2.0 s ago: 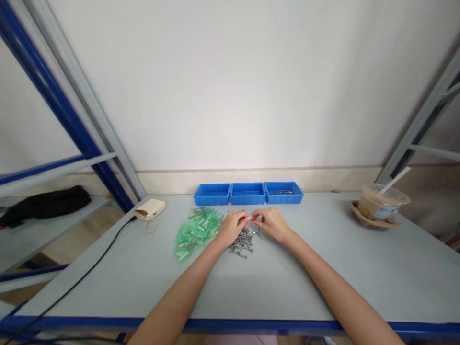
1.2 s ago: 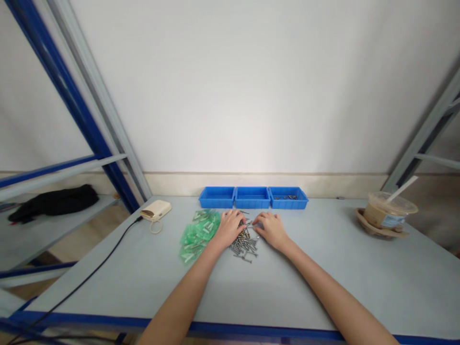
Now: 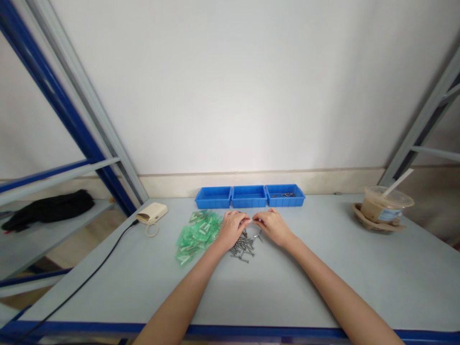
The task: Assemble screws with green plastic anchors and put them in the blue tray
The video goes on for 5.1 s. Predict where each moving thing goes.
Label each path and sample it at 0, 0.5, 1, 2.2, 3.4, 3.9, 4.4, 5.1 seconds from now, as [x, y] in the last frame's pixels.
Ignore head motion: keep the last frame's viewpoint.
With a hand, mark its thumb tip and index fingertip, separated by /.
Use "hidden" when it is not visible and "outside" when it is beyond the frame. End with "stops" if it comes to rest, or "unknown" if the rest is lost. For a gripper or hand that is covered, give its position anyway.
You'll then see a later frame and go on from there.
screw with green anchor: hidden hidden hidden [250, 221] [251, 219] [251, 220] [251, 218] [327, 248]

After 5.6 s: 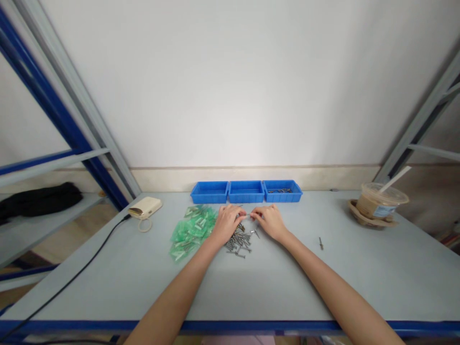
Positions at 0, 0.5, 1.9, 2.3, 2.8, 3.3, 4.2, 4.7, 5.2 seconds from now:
screw with green anchor: [321, 243] [321, 243] [321, 243] [321, 243] [321, 243] [302, 226] hidden hidden hidden
screw with green anchor: [249, 215] [246, 215] [249, 216] [254, 207] hidden hidden hidden hidden hidden
screw with green anchor: hidden hidden hidden hidden hidden hidden [251, 221] [246, 209] [250, 213]
left hand: [247, 218]/[246, 216] [247, 217]/[246, 217] [248, 216]/[246, 221] [240, 205]/[242, 220] [235, 202]/[238, 216] [239, 206]/[241, 217] [250, 223]/[250, 225] [245, 212]/[247, 215] [247, 212]/[248, 225]
right hand: [250, 213]/[252, 219] [249, 216]/[248, 219] [251, 214]/[251, 218] [254, 203]/[254, 207] [319, 219]/[322, 217] [300, 222]/[298, 225] [250, 222]/[248, 210] [249, 210]/[244, 211] [251, 214]/[248, 212]

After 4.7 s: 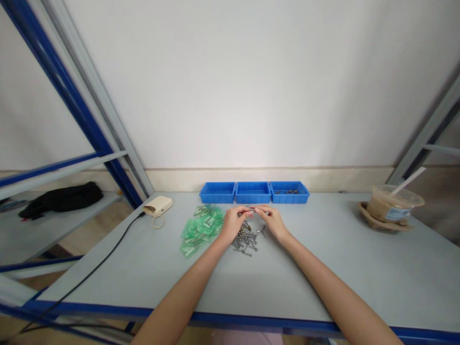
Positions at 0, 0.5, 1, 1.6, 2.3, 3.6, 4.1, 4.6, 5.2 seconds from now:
left hand: [252, 212]/[253, 215] [253, 212]/[254, 224] [254, 212]/[253, 223] [253, 212]/[251, 223] [254, 215]/[253, 224] [247, 224]/[245, 224] [250, 216]/[249, 220] [251, 211]/[250, 216] [253, 213]/[252, 219]
right hand: [255, 210]/[251, 211] [257, 214]/[254, 211] [256, 216]/[255, 215] [256, 217]/[253, 214] [255, 220]/[252, 215] [301, 178]/[296, 182] [253, 216]/[247, 212] [256, 216]/[253, 216] [258, 213]/[254, 214]

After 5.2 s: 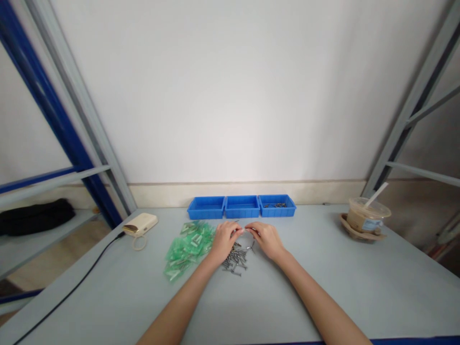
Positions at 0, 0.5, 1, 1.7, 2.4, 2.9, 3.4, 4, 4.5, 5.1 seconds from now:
left hand: [243, 229]/[242, 235] [244, 231]/[244, 234] [243, 230]/[243, 237] [243, 228]/[242, 235] [239, 243]/[236, 239] [243, 235]/[241, 236] [242, 228]/[240, 232] stops
right hand: [248, 229]/[244, 230] [248, 231]/[247, 233] [247, 233]/[246, 233] [248, 232]/[246, 232] [269, 200]/[269, 196] [244, 238]/[242, 239] [245, 232]/[242, 233] [247, 232]/[243, 233] stops

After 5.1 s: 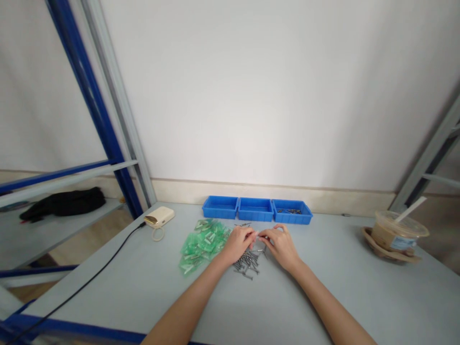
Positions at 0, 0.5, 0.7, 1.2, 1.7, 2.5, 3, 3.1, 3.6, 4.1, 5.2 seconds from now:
screw with green anchor: [257, 235] [260, 233] [280, 208] hidden hidden hidden hidden hidden hidden hidden hidden
metal screw: hidden hidden hidden [250, 244] [257, 243] [259, 232] [258, 231] [259, 233] hidden hidden hidden
left hand: [257, 233]/[255, 245] [257, 232]/[256, 239] [253, 237]/[250, 234] [246, 228]/[244, 229] [256, 243]/[254, 237] [257, 233]/[258, 236] [256, 231]/[254, 235] [255, 231]/[254, 236] [252, 230]/[252, 232] [254, 232]/[252, 236] [261, 238]/[261, 237]
right hand: [262, 236]/[259, 237] [264, 231]/[263, 233] [282, 208]/[280, 212] [252, 241]/[252, 241] [259, 241]/[258, 241] [260, 233]/[259, 232] [260, 234]/[258, 232] [260, 235]/[258, 233] [254, 249]/[256, 246] [254, 248]/[256, 250] [265, 234]/[262, 239]

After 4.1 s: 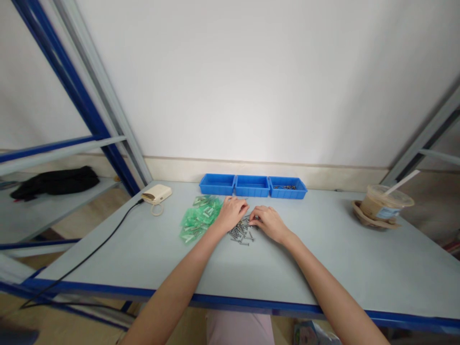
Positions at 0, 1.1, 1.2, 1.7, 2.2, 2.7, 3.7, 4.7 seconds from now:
right hand: [250, 220]/[251, 222] [260, 207]/[257, 212] [259, 207]/[257, 212] [258, 208]/[255, 211] [257, 209]/[253, 212] [256, 209]/[253, 208] [252, 213]/[252, 212] [256, 209]/[254, 209]

